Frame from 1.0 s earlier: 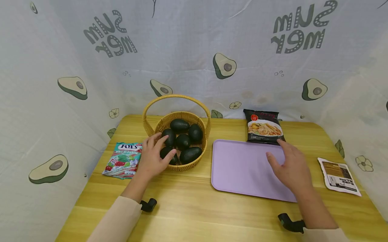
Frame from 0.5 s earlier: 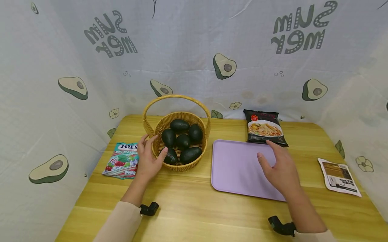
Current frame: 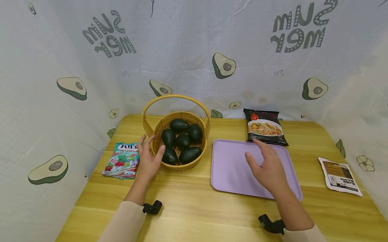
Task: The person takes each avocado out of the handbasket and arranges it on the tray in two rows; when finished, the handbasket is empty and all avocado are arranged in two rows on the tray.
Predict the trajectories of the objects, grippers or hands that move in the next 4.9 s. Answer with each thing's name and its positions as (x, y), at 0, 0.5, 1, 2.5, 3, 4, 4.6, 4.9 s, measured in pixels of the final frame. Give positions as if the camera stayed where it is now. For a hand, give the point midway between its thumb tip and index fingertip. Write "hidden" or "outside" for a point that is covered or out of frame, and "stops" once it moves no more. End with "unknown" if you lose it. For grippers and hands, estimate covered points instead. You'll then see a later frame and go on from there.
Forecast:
dark green avocado: (182, 141) (182, 141) (182, 141) (181, 140) (181, 138) (180, 133) (188, 135) (196, 136)
right hand: (258, 147) (239, 147) (216, 149) (184, 140) unknown

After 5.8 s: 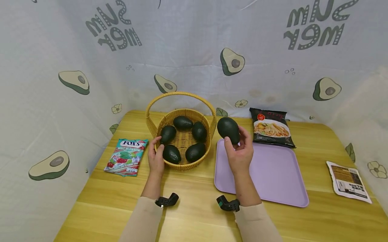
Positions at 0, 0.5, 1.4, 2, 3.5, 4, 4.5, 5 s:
dark green avocado: (229, 130) (229, 138) (225, 144) stops
right hand: (240, 132) (241, 137) (234, 143) (234, 143) (238, 140) (226, 137) (197, 146) (182, 143)

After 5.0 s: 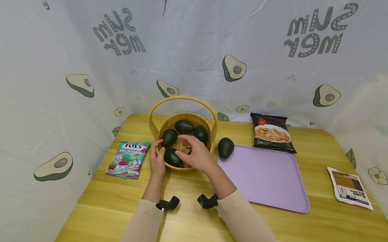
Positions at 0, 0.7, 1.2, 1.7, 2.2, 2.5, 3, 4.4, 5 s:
dark green avocado: (173, 157) (173, 157) (173, 157) (173, 156) (174, 156) (174, 156) (174, 153) (190, 140) (211, 144)
right hand: (183, 146) (179, 148) (177, 153) (177, 156) (177, 156) (178, 155) (179, 151) (201, 141) (224, 145)

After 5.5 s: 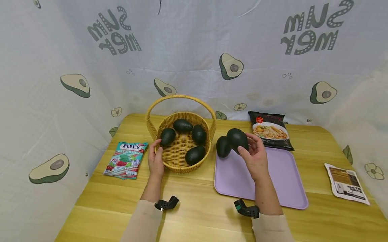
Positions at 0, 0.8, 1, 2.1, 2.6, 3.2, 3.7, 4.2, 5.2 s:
dark green avocado: (238, 141) (262, 149) (260, 150) (259, 152) (260, 152) (258, 152) stops
right hand: (251, 141) (273, 149) (270, 150) (269, 150) (270, 149) (269, 150) (271, 148) (254, 143) (196, 155)

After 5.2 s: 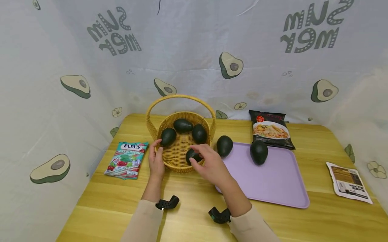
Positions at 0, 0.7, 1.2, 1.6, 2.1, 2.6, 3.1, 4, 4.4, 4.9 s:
dark green avocado: (194, 156) (188, 156) (192, 155) (186, 158) (180, 158) (181, 148) (195, 141) (234, 138) (256, 139) (281, 144)
right hand: (197, 154) (187, 148) (194, 153) (189, 155) (185, 157) (186, 149) (203, 142) (243, 136) (265, 136) (292, 142)

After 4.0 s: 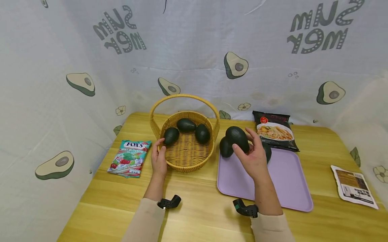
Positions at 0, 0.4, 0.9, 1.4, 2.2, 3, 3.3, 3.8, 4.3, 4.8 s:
dark green avocado: (237, 139) (260, 140) (285, 146) (296, 155) (293, 157) (293, 156) (292, 156) (295, 157) stops
right hand: (247, 137) (269, 137) (297, 144) (309, 153) (308, 155) (308, 155) (305, 155) (307, 156) (310, 155) (300, 145)

